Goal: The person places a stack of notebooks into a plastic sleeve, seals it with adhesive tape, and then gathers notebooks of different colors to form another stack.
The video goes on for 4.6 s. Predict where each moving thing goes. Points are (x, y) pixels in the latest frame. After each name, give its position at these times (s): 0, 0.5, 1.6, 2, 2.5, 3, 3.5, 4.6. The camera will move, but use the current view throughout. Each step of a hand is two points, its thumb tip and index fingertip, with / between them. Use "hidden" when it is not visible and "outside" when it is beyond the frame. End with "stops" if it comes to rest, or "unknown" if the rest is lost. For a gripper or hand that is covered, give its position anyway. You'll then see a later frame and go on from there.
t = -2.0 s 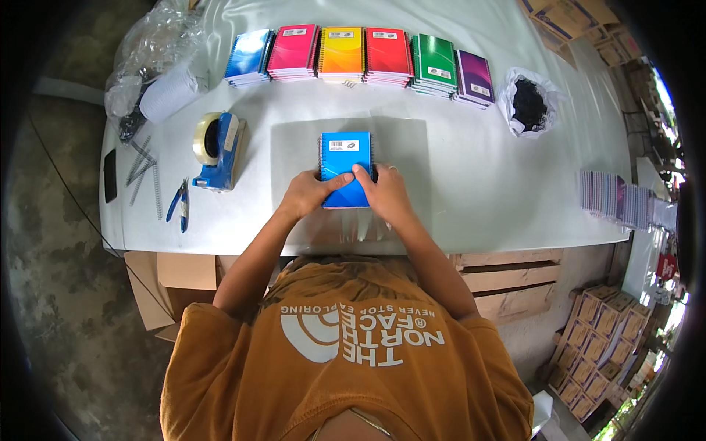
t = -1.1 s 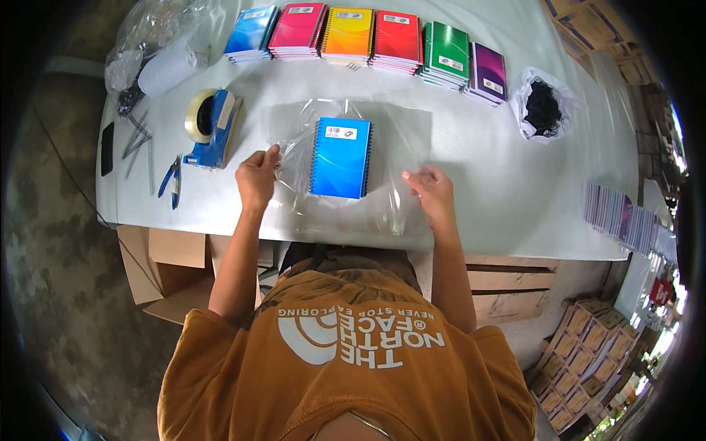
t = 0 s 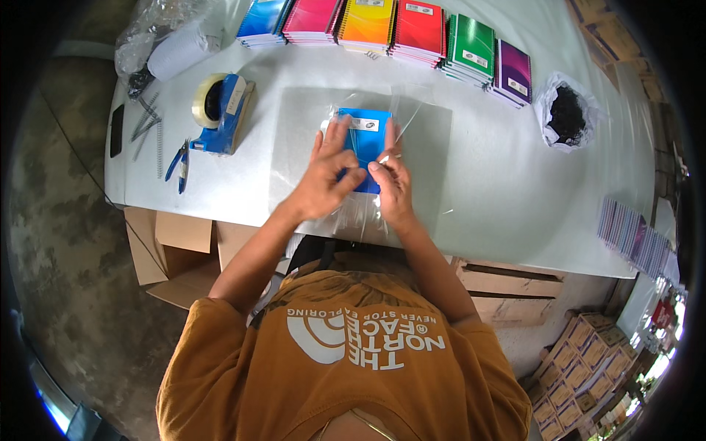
clear plastic wrapping sheet: (363, 163) (360, 163) (361, 160) (361, 161) (357, 169) (362, 160) (355, 148) (353, 148)
left hand: (360, 178)/(353, 175) (352, 100)/(346, 88) (249, 148)/(228, 126) (192, 135)/(205, 136) (363, 140)/(348, 151) (348, 150)/(333, 114) (347, 158)/(344, 133) (235, 111)/(226, 94)
right hand: (371, 166)/(375, 173) (359, 170)/(369, 174) (369, 174)/(378, 179) (374, 173)/(364, 138) (368, 175)/(362, 129) (363, 158)/(398, 117) (371, 133)/(382, 109) (368, 155)/(380, 126)

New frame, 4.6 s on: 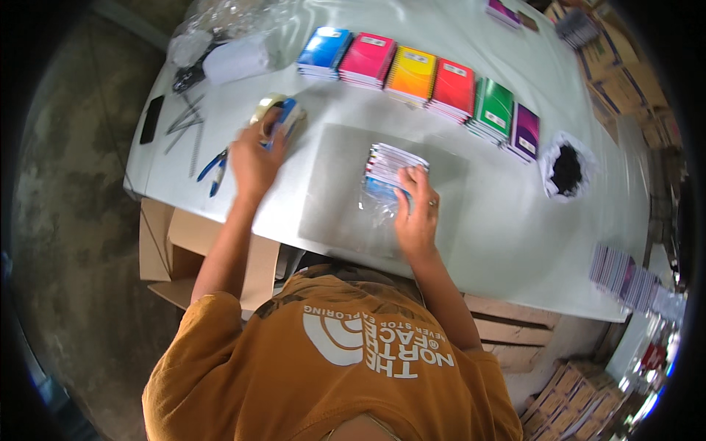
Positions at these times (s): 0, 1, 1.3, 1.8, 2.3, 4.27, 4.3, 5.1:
stack of spiral notebooks with blue cover: (393, 174) (391, 171) (383, 175) (387, 174) (389, 174) (374, 173) stops
clear plastic wrapping sheet: (389, 183) (388, 182) (380, 185) (384, 183) (387, 183) (374, 175) stops
left hand: (284, 133)/(278, 115) (390, 175)/(386, 196) (367, 194)/(349, 205) (247, 156)/(262, 161) (342, 148)/(351, 178) (379, 199)/(373, 171) (386, 201)/(381, 172) (375, 186)/(381, 173)
right hand: (398, 191)/(415, 167) (395, 197)/(407, 175) (394, 196)/(383, 174) (403, 196)/(412, 171) (398, 197)/(407, 184) (387, 165)/(394, 149) (387, 165)/(393, 148) (382, 187)/(394, 171)

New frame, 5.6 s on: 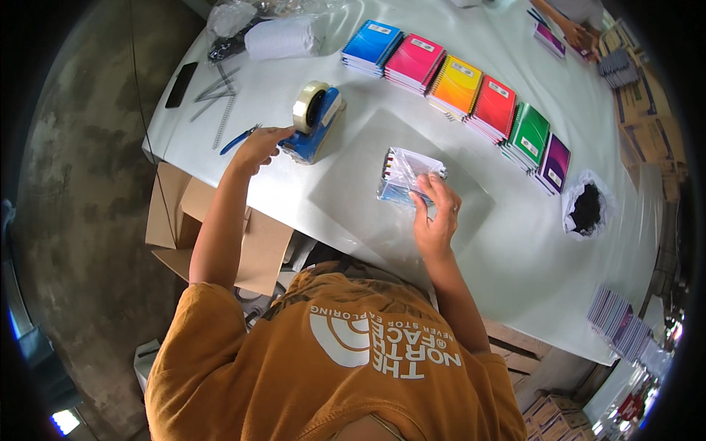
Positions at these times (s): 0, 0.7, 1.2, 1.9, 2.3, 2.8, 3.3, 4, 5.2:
stack of spiral notebooks with blue cover: (410, 178) (413, 175) (404, 174) (413, 176) (399, 172) (394, 203) (610, 315) (609, 304) (603, 309)
clear plastic wrapping sheet: (409, 180) (414, 176) (409, 176) (411, 178) (405, 176) (432, 217) (620, 322) (618, 300) hidden
purple spiral notebook: (555, 162) (555, 162) (555, 162) (555, 162) (555, 162) (555, 162) (555, 162) (552, 158) (535, 208)
green spiral notebook: (529, 132) (529, 132) (529, 132) (529, 132) (529, 132) (529, 132) (529, 132) (529, 132) (549, 130)
left hand: (287, 131)/(288, 138) (382, 156)/(388, 188) (373, 185)/(357, 188) (263, 139)/(266, 142) (412, 193)/(400, 214) (402, 224)/(422, 185) (586, 285)/(613, 286) (536, 185)/(550, 170) (536, 130)/(533, 123)
right hand: (416, 192)/(430, 179) (412, 196)/(426, 184) (414, 196)/(414, 175) (415, 197)/(419, 171) (415, 197)/(421, 170) (459, 219)/(486, 183) (615, 350)/(615, 339) (634, 320)/(629, 343) (541, 215)/(534, 201)

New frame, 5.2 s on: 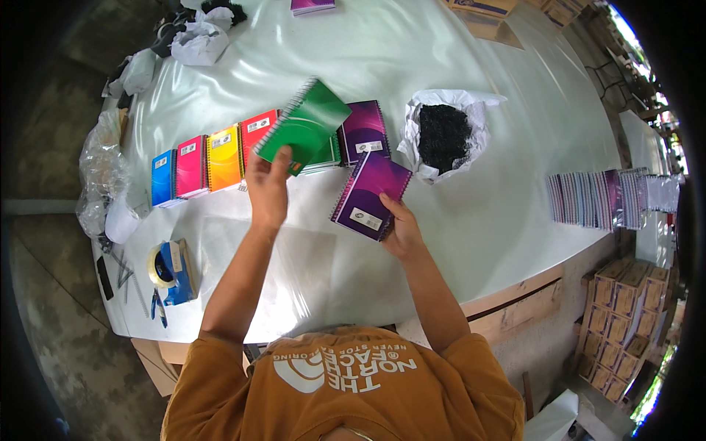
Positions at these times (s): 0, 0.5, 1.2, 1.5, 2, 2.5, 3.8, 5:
purple spiral notebook: (372, 195) (393, 201) (394, 212) hidden hidden hidden hidden hidden
green spiral notebook: (302, 126) (361, 189) (365, 209) (325, 205) (318, 189) hidden hidden hidden
green spiral notebook: (324, 154) (324, 154) (320, 117) (355, 231) (342, 214) (310, 240) hidden hidden
red spiral notebook: (257, 135) (257, 135) (257, 135) (257, 135) (273, 141) (326, 210) (289, 216) hidden
yellow-orange spiral notebook: (224, 158) (224, 158) (224, 158) (224, 158) (224, 158) (224, 155) (317, 223) hidden
pink spiral notebook: (191, 165) (191, 165) (191, 165) (191, 165) (191, 165) (191, 165) (190, 167) (267, 238)
stack of assorted-color spiral notebooks: hidden (368, 195) (369, 214) (350, 225) (340, 210) (325, 212) (313, 222) (300, 235)
left hand: (285, 145)/(286, 136) (334, 200)/(317, 184) (284, 149)/(284, 139) (287, 180)/(293, 148) (255, 178)/(257, 163) (226, 185)/(222, 170) (192, 189)/(191, 179) (310, 291)/(317, 275)
right hand: (386, 193)/(373, 184) (379, 198)/(372, 186) (392, 202)/(370, 199) (361, 220)/(350, 217) (361, 195)/(342, 197) (334, 207)/(327, 198) (326, 215)/(311, 215) (315, 238)/(305, 225)

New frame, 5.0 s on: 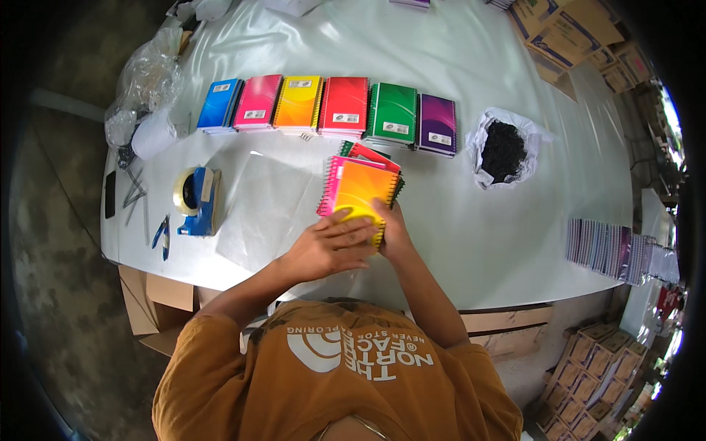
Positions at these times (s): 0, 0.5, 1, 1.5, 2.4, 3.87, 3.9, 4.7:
blue tape dispenser: (197, 201) (197, 201) (188, 201) (175, 206) stops
blue spiral notebook: (219, 104) (219, 104) (219, 104) (229, 96) (309, 242) hidden hidden hidden
blue spiral notebook: hidden hidden hidden hidden (212, 232) (289, 269) (287, 270) (258, 266)
stack of assorted-color spiral notebooks: (361, 195) (317, 241) (327, 233) (322, 220) (303, 242) (288, 249) (286, 250) (263, 257)
left hand: (355, 253)/(371, 237) (319, 263)/(311, 217) (210, 178)/(199, 165) (243, 111)/(230, 105) (207, 229)/(214, 223) (291, 266)/(256, 237) (288, 267)/(249, 243) (254, 284)/(249, 273)
right hand: (376, 202)/(361, 189) (313, 261)/(328, 217) (318, 249)/(333, 215) (329, 219)/(332, 209) (310, 242)/(302, 230) (296, 275)/(303, 225) (297, 272)/(303, 225) (322, 279)/(298, 222)

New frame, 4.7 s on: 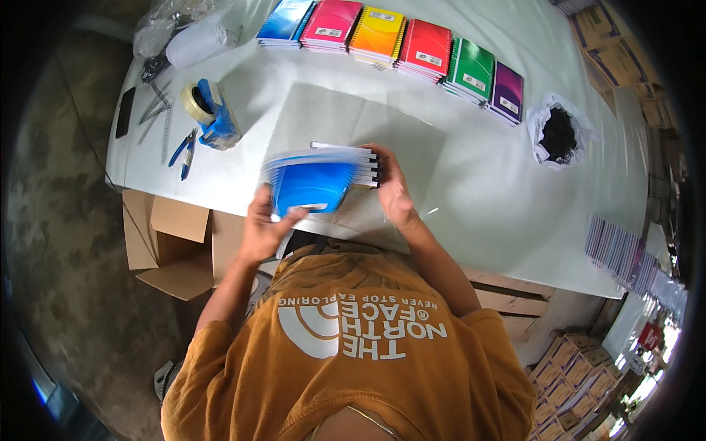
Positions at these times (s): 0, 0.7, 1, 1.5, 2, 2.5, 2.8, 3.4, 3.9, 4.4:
blue spiral notebook: (312, 187) (343, 205) (344, 188) (354, 159) stops
stack of assorted-color spiral notebooks: (325, 176) (345, 183) (348, 164) (354, 159) stops
left hand: (303, 208)/(299, 195) (346, 210)/(332, 144) (345, 199)/(335, 151) (342, 165)/(332, 155) (348, 165)/(335, 157) (307, 153)/(304, 135) (297, 149)/(285, 135) (288, 137)/(281, 134) (304, 146)/(296, 140) (320, 169)/(313, 172)
right hand: (401, 207)/(369, 146) (340, 210)/(363, 160) (339, 190)/(370, 155) (354, 161)/(360, 172) (357, 160)/(363, 175) (403, 191)/(415, 183) (426, 189)/(428, 191) (426, 186)/(427, 188) (408, 185)/(417, 179) (386, 181)/(391, 187)

